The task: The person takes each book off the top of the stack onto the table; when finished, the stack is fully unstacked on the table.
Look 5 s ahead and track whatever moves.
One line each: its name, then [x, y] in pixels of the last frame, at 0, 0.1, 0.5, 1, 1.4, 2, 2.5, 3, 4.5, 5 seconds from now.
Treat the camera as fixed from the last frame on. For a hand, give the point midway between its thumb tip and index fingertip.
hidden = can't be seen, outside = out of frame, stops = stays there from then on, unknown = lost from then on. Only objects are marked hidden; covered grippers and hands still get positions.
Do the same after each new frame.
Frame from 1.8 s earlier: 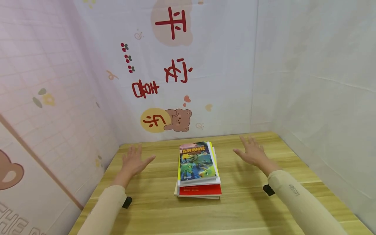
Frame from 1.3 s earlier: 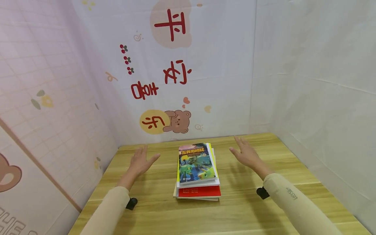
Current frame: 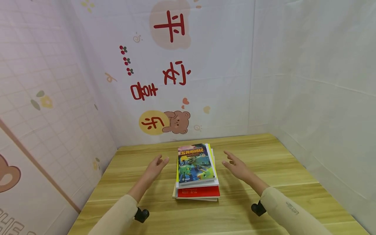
dark green illustrated comic book: [196, 163] [196, 163] [196, 163] [196, 163] [196, 163] [195, 163] [195, 163] [194, 163] [181, 160] [162, 155]
left hand: [164, 158] [165, 158] [170, 162] [174, 168] [177, 171] [182, 176] [182, 176] [180, 176] [165, 171] [147, 166]
right hand: [224, 157] [223, 158] [221, 161] [218, 166] [215, 170] [215, 172] [215, 173] stops

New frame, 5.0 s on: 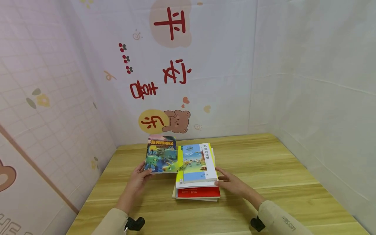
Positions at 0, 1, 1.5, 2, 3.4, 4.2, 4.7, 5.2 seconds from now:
dark green illustrated comic book: [162, 155] [136, 158] [131, 161] stops
left hand: [147, 166] [121, 166] [111, 164] [118, 160] [177, 168] [184, 173] [179, 173] [175, 175]

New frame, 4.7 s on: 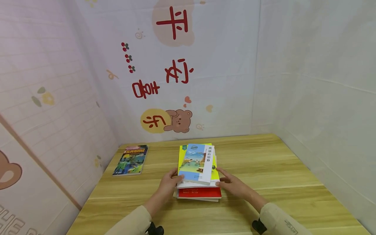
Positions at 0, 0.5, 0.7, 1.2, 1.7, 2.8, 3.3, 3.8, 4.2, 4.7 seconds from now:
light blue and white book: [196, 163] [194, 167] [192, 168] [192, 168] [186, 165] [163, 147] [160, 147] [161, 152] [160, 153] [159, 155]
left hand: [180, 173] [176, 175] [174, 176] [175, 176] [169, 172] [150, 155] [147, 154] [148, 157] [148, 156] [154, 148]

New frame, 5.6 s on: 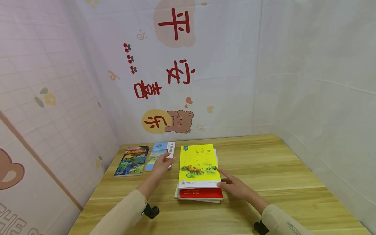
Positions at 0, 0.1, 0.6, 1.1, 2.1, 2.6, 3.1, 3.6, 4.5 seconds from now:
yellow book: [199, 166] [199, 166] [199, 166] [200, 168] [192, 167] [190, 167] [190, 166] [186, 165] [165, 165]
left hand: [172, 157] [173, 160] [180, 175] [184, 179] [173, 180] [171, 179] [170, 180] [164, 178] [140, 178]

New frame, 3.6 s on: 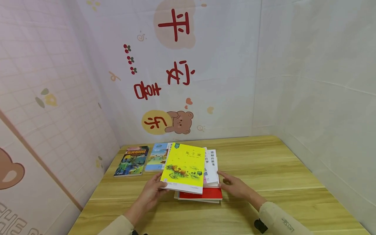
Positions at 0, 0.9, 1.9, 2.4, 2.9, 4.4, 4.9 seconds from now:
yellow book: [184, 168] [162, 168] [134, 189] [116, 204] stops
left hand: [164, 179] [139, 179] unknown

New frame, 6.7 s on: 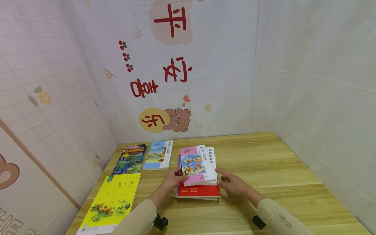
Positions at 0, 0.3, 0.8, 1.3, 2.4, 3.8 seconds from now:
pink and white book with balloons: [194, 164] [194, 165] [193, 165] [192, 164] [179, 164] [151, 187]
left hand: [186, 174] [185, 174] [182, 173] [179, 170] [166, 168] [135, 195]

